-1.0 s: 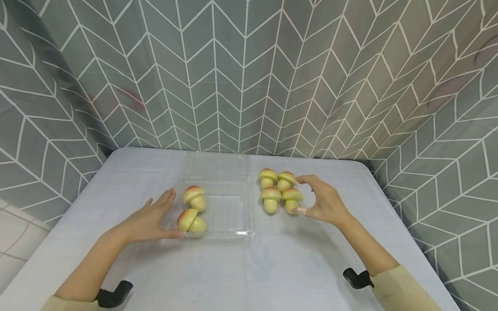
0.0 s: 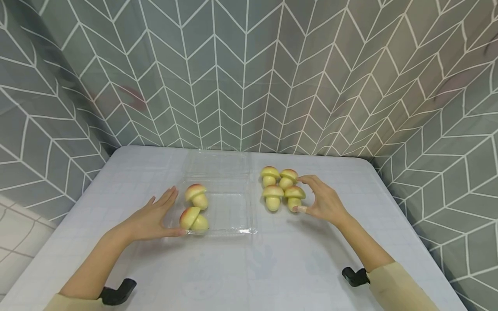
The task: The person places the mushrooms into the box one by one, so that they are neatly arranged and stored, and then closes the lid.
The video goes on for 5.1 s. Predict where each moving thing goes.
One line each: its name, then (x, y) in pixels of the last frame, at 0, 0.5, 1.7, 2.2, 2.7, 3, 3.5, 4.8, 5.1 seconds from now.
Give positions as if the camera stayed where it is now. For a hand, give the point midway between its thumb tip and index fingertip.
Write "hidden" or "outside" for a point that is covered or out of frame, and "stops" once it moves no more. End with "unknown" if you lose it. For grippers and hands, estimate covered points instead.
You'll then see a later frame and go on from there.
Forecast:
yellow toy mushroom with reddish cap: (295, 198) (295, 198) (297, 202) (299, 196) (297, 188) (292, 184) (285, 182) (259, 179) (250, 181)
right hand: (296, 196) (292, 198) (295, 204) (298, 199) (294, 191) (291, 187) (282, 184) (256, 183) (247, 184)

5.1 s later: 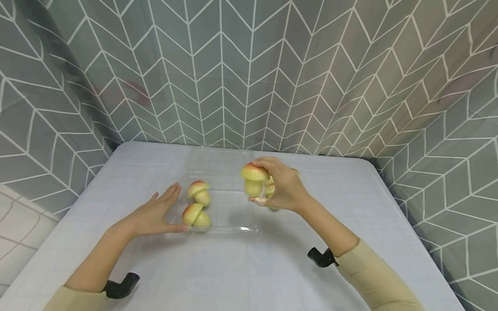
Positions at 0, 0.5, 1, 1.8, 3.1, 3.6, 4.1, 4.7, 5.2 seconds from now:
yellow toy mushroom with reddish cap: (254, 179) (244, 181) (234, 184) (225, 194) (220, 195) stops
right hand: (251, 182) (239, 184) (229, 187) (221, 197) (216, 198) (224, 198) (245, 190) (267, 189) (277, 192)

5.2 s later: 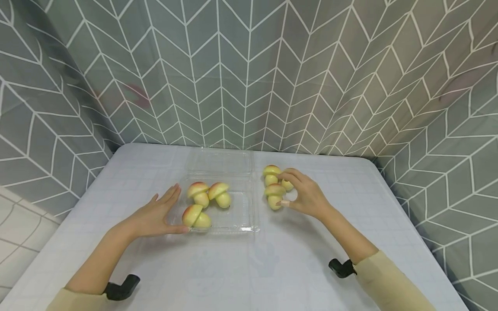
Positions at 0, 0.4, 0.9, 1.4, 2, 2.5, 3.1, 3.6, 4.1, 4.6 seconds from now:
yellow toy mushroom with reddish cap: (275, 196) (275, 196) (275, 196) (273, 196) (275, 198) (280, 191) (275, 185) (269, 183) (263, 183) (257, 183)
right hand: (277, 192) (276, 193) (273, 198) (271, 200) (273, 199) (278, 192) (274, 187) (267, 185) (260, 185) (254, 185)

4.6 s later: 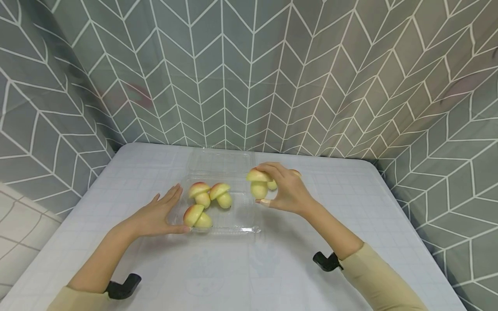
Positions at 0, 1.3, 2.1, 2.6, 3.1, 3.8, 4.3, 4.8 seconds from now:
yellow toy mushroom with reddish cap: (259, 183) (231, 197) (222, 212) stops
right hand: (256, 186) (228, 200) (219, 215) (219, 219) (219, 220) (231, 205) (249, 194) (273, 189)

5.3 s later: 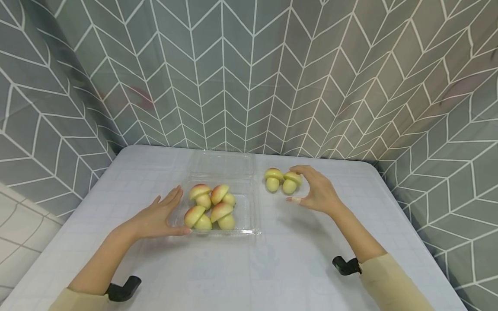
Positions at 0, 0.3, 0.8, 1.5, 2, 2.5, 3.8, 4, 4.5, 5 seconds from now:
yellow toy mushroom with reddish cap: (291, 182) (291, 182) (291, 182) (291, 182) (291, 182) (290, 183) (294, 183) (291, 180) (273, 183) (261, 187)
right hand: (289, 186) (293, 184) (299, 181) (297, 178) (293, 179) (287, 183) (289, 185) (286, 182) (268, 186) (255, 190)

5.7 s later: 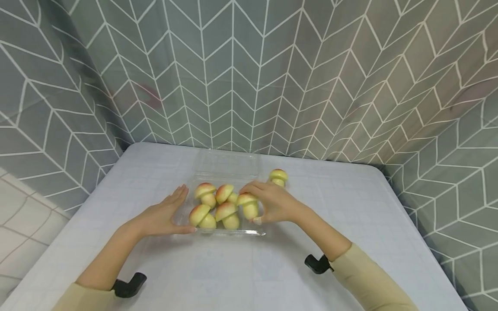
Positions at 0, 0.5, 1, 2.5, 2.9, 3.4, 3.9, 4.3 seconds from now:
yellow toy mushroom with reddish cap: (248, 206) (247, 211) stops
right hand: (245, 210) (244, 215) (244, 216) (273, 183) stops

